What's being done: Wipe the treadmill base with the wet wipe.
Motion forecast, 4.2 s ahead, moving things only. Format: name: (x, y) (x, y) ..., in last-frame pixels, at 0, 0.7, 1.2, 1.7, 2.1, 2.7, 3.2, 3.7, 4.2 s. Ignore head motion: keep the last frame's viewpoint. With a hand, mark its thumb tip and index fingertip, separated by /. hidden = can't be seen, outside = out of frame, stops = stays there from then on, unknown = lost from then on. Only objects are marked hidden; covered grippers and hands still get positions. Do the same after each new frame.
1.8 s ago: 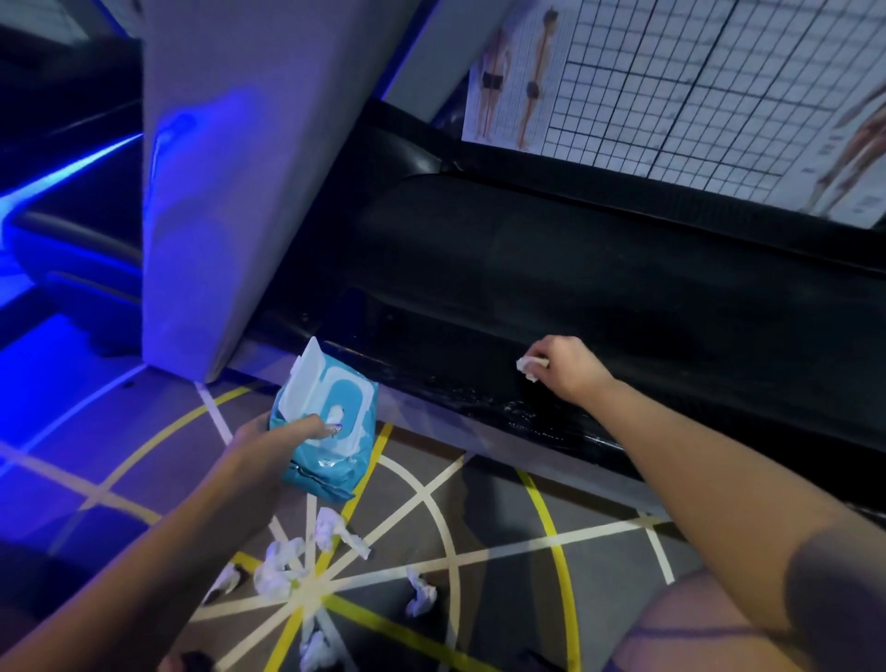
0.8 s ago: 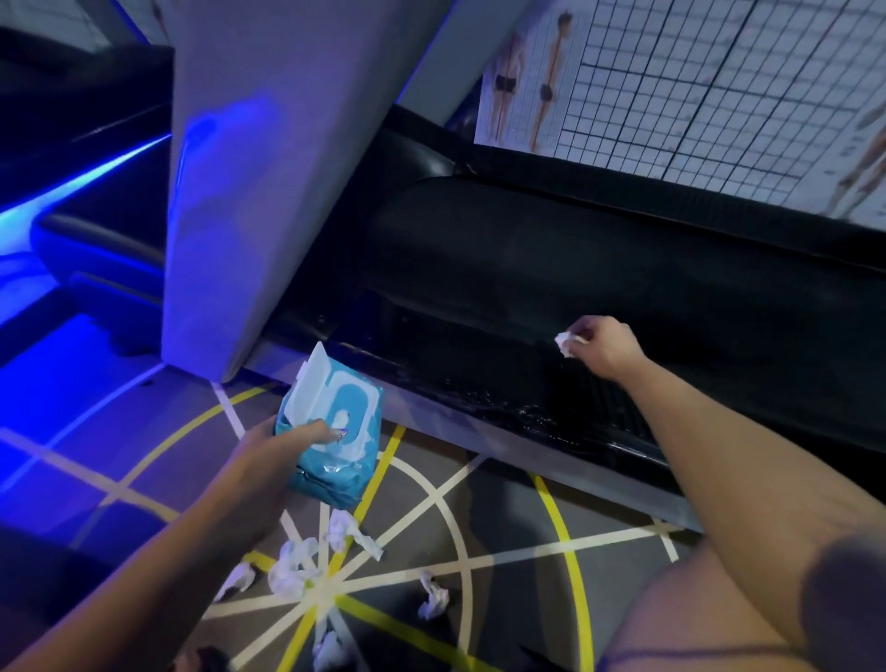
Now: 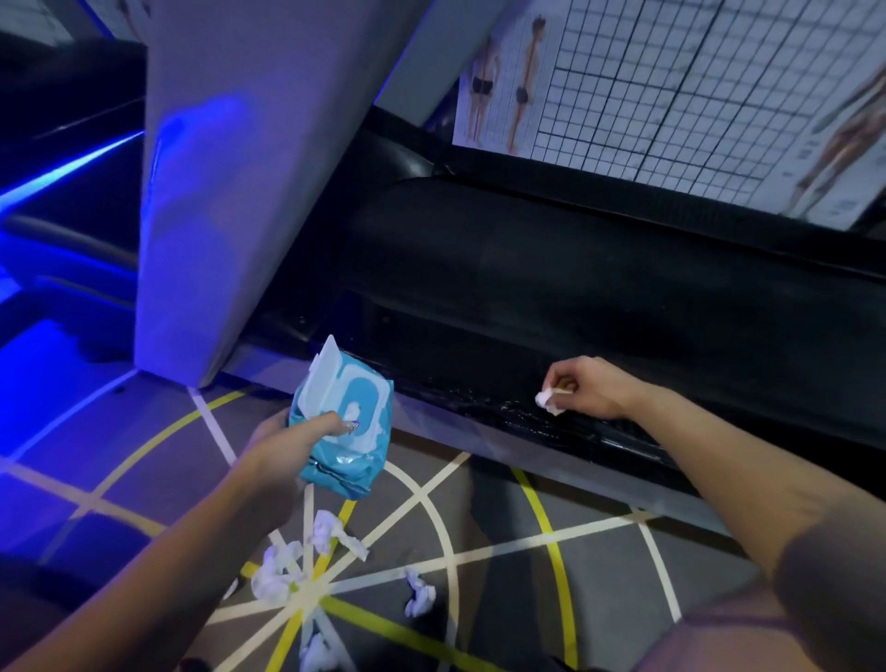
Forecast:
teal wet wipe pack: (346, 418) (264, 429) (177, 455) (259, 409) (299, 420) (310, 418) (348, 414) (304, 427) (364, 416)
small crumpled white wipe: (548, 400) (434, 380) (309, 330) (359, 367) hidden hidden hidden hidden hidden
left hand: (349, 429)/(343, 412) (272, 430)/(269, 417) (194, 458)/(195, 442) (265, 410)/(270, 402) (304, 428)/(300, 417) (319, 421)/(317, 413) (356, 417)/(351, 405) (311, 428)/(311, 417) (373, 419)/(369, 407)
right hand: (549, 405)/(549, 399) (434, 382)/(436, 378) (329, 349)/(323, 345) (381, 394)/(373, 384) (402, 395)/(407, 401) (450, 409)/(455, 418) (505, 432)/(501, 431) (389, 410)/(389, 409) (511, 450)/(513, 451)

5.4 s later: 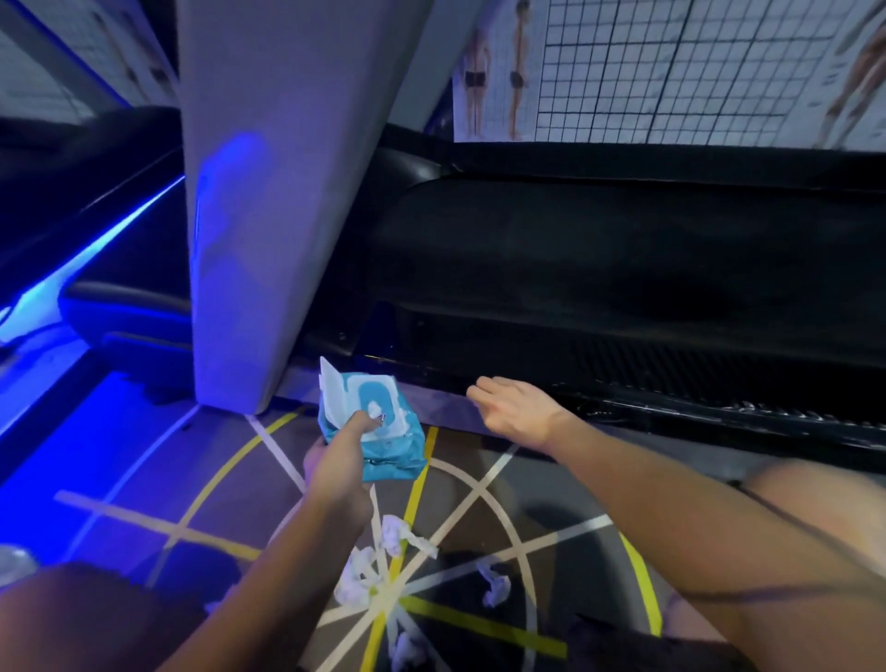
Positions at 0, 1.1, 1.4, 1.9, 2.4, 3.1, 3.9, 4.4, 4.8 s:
teal wet wipe pack: (372, 423) (433, 412) (465, 415) (433, 413) (445, 408) (453, 411) (462, 409) (483, 402) (464, 401)
small crumpled white wipe: hidden (558, 396) (630, 412) (511, 381) (604, 420) (657, 442) (714, 440) (698, 413) (601, 409)
left hand: (380, 422)/(374, 414) (441, 417)/(433, 401) (473, 417)/(461, 397) (439, 416)/(428, 401) (455, 410)/(452, 394) (467, 412)/(454, 402) (472, 407)/(448, 395) (491, 404)/(473, 386) (471, 398)/(450, 386)
right hand: (491, 412)/(497, 413) (568, 413)/(570, 389) (651, 419)/(641, 409) (503, 393)/(504, 395) (601, 428)/(613, 431) (653, 442)/(660, 451) (708, 442)/(716, 451) (699, 424)/(701, 420) (603, 410)/(604, 429)

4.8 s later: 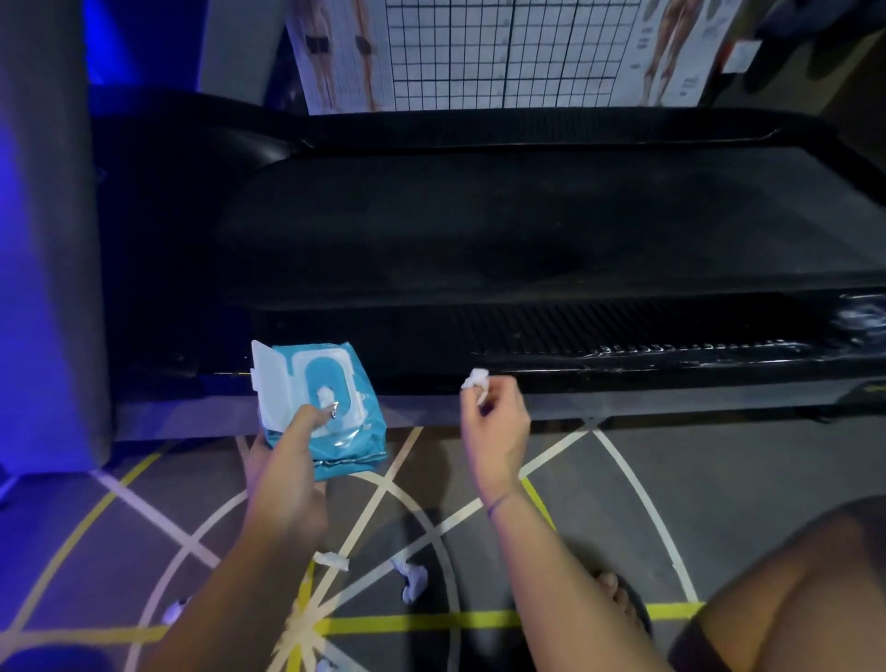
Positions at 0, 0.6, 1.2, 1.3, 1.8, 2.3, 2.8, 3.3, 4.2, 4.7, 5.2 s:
teal wet wipe pack: (321, 406) (304, 407) (307, 404) (302, 406) (325, 399) (414, 369) (434, 355) (426, 358) (474, 348) (517, 344) (575, 328)
small crumpled white wipe: (476, 381) (443, 383) (428, 381) (392, 393) (511, 395) (637, 377) (604, 376) (588, 372) (618, 346) (722, 352) (703, 334)
left hand: (327, 402)/(305, 392) (307, 407)/(289, 398) (313, 404)/(287, 392) (309, 408)/(287, 396) (332, 395)/(306, 387) (424, 378)/(404, 358) (444, 356)/(428, 337) (436, 362)/(422, 345) (483, 352)/(455, 344) (529, 349)/(497, 339) (585, 337)/(567, 314)
right hand: (478, 382)/(482, 401) (461, 395)/(461, 392) (440, 391)/(448, 394) (403, 399)/(413, 405) (522, 399)/(530, 403) (647, 382)/(649, 385) (612, 369)/(607, 370) (594, 389)/(584, 382) (610, 369)/(606, 364) (717, 379)/(716, 369) (693, 363)/(686, 352)

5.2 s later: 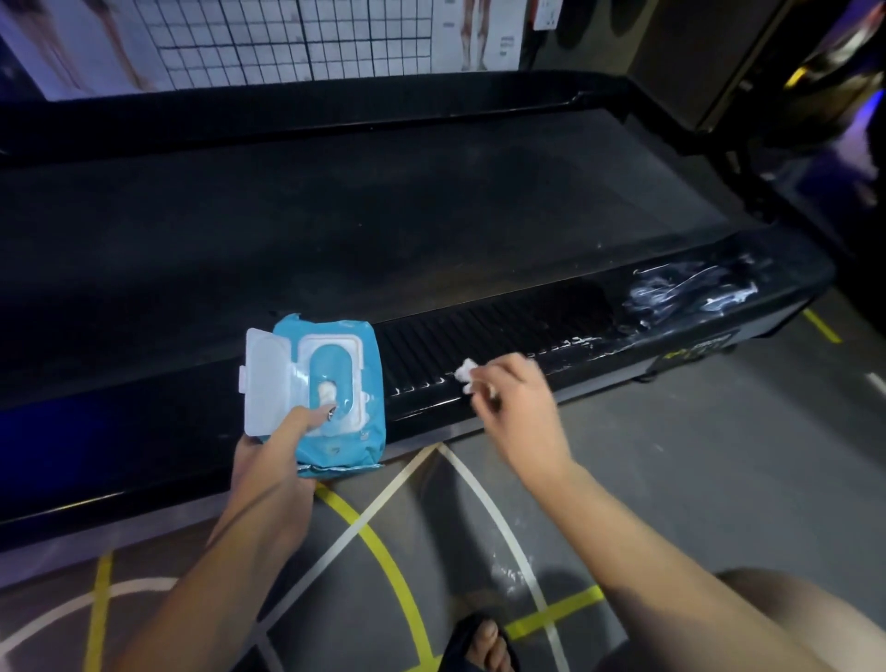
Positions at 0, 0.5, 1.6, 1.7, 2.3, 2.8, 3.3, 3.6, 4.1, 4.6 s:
teal wet wipe pack: (321, 395) (392, 355) (477, 314) (482, 309) (417, 321) outside outside outside outside outside
small crumpled white wipe: (468, 374) (604, 336) (641, 323) (669, 322) (671, 316) (160, 459) outside outside outside hidden
left hand: (332, 405)/(312, 376) (402, 363)/(377, 336) (487, 318)/(458, 298) (492, 311)/(462, 291) (427, 327)/(405, 303) outside outside outside outside outside
right hand: (482, 391)/(475, 379) (619, 347)/(607, 342) (654, 339)/(642, 334) (680, 338)/(671, 330) (670, 326)/(668, 323) (230, 428)/(230, 435) outside outside outside outside

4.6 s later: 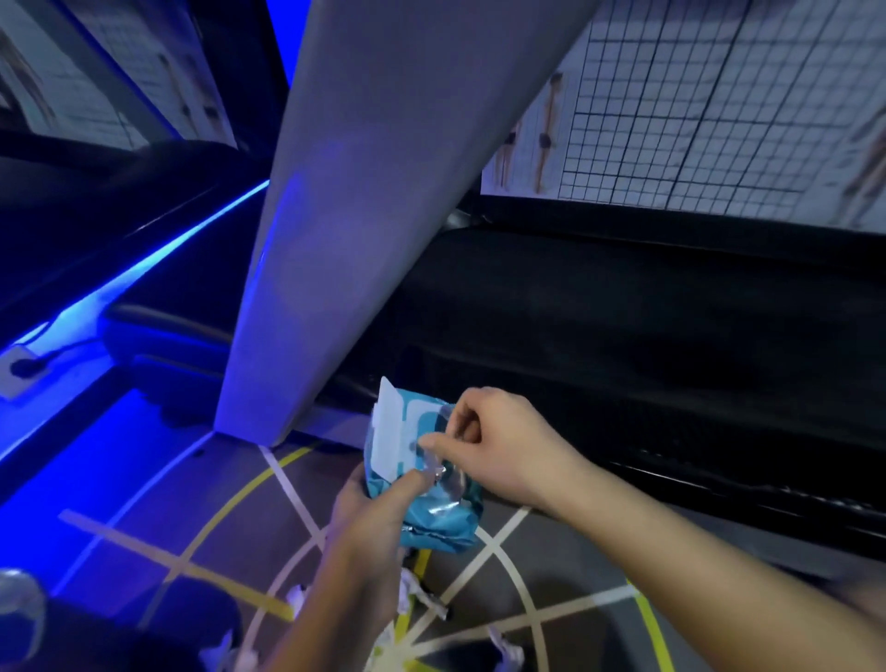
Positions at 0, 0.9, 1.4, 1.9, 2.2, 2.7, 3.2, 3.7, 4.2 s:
teal wet wipe pack: (422, 466) (465, 461) (483, 468) (492, 470) (502, 448) (500, 446) (480, 456) (495, 436) (495, 436)
large white wet wipe: hidden hidden hidden (518, 461) (535, 422) (526, 427) (522, 420) (554, 371) (526, 410)
left hand: (433, 476)/(419, 450) (480, 489)/(468, 453) (496, 487)/(479, 451) (509, 488)/(490, 452) (511, 475)/(492, 434) (512, 474)/(489, 433) (491, 476)/(477, 443) (506, 454)/(482, 420) (495, 458)/(476, 423)
right hand: (422, 442)/(455, 441) (481, 454)/(487, 469) (503, 460)/(500, 451) (526, 443)/(529, 446) (559, 379)/(557, 391) (538, 411)/(535, 389) (549, 380)/(545, 395) (622, 311)/(609, 315) (530, 380)/(521, 353)

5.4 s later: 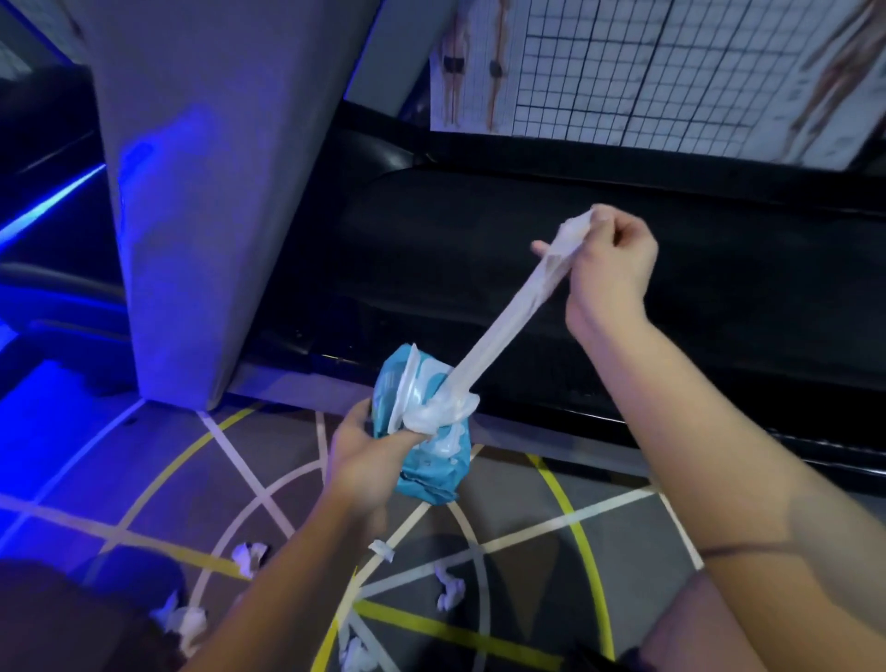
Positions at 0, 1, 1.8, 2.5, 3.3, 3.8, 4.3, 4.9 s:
teal wet wipe pack: (422, 423) (375, 421) (538, 385) (536, 404) (558, 415) (563, 406) (561, 404) (587, 400)
large white wet wipe: (519, 308) (567, 306) (669, 421) (667, 395) (694, 407) (753, 417) (746, 415) (772, 423)
left hand: (431, 429)/(407, 399) (377, 426)/(363, 408) (542, 385)/(531, 361) (538, 402)/(524, 373) (564, 411)/(553, 389) (569, 402)/(555, 379) (565, 401)/(549, 372) (589, 404)/(579, 369)
right hand: (601, 214)/(586, 215) (591, 234)/(582, 239) (772, 413)/(756, 411) (655, 362)/(654, 376) (644, 406)/(660, 377) (684, 403)/(704, 379) (671, 422)/(650, 389) (684, 423)/(678, 391)

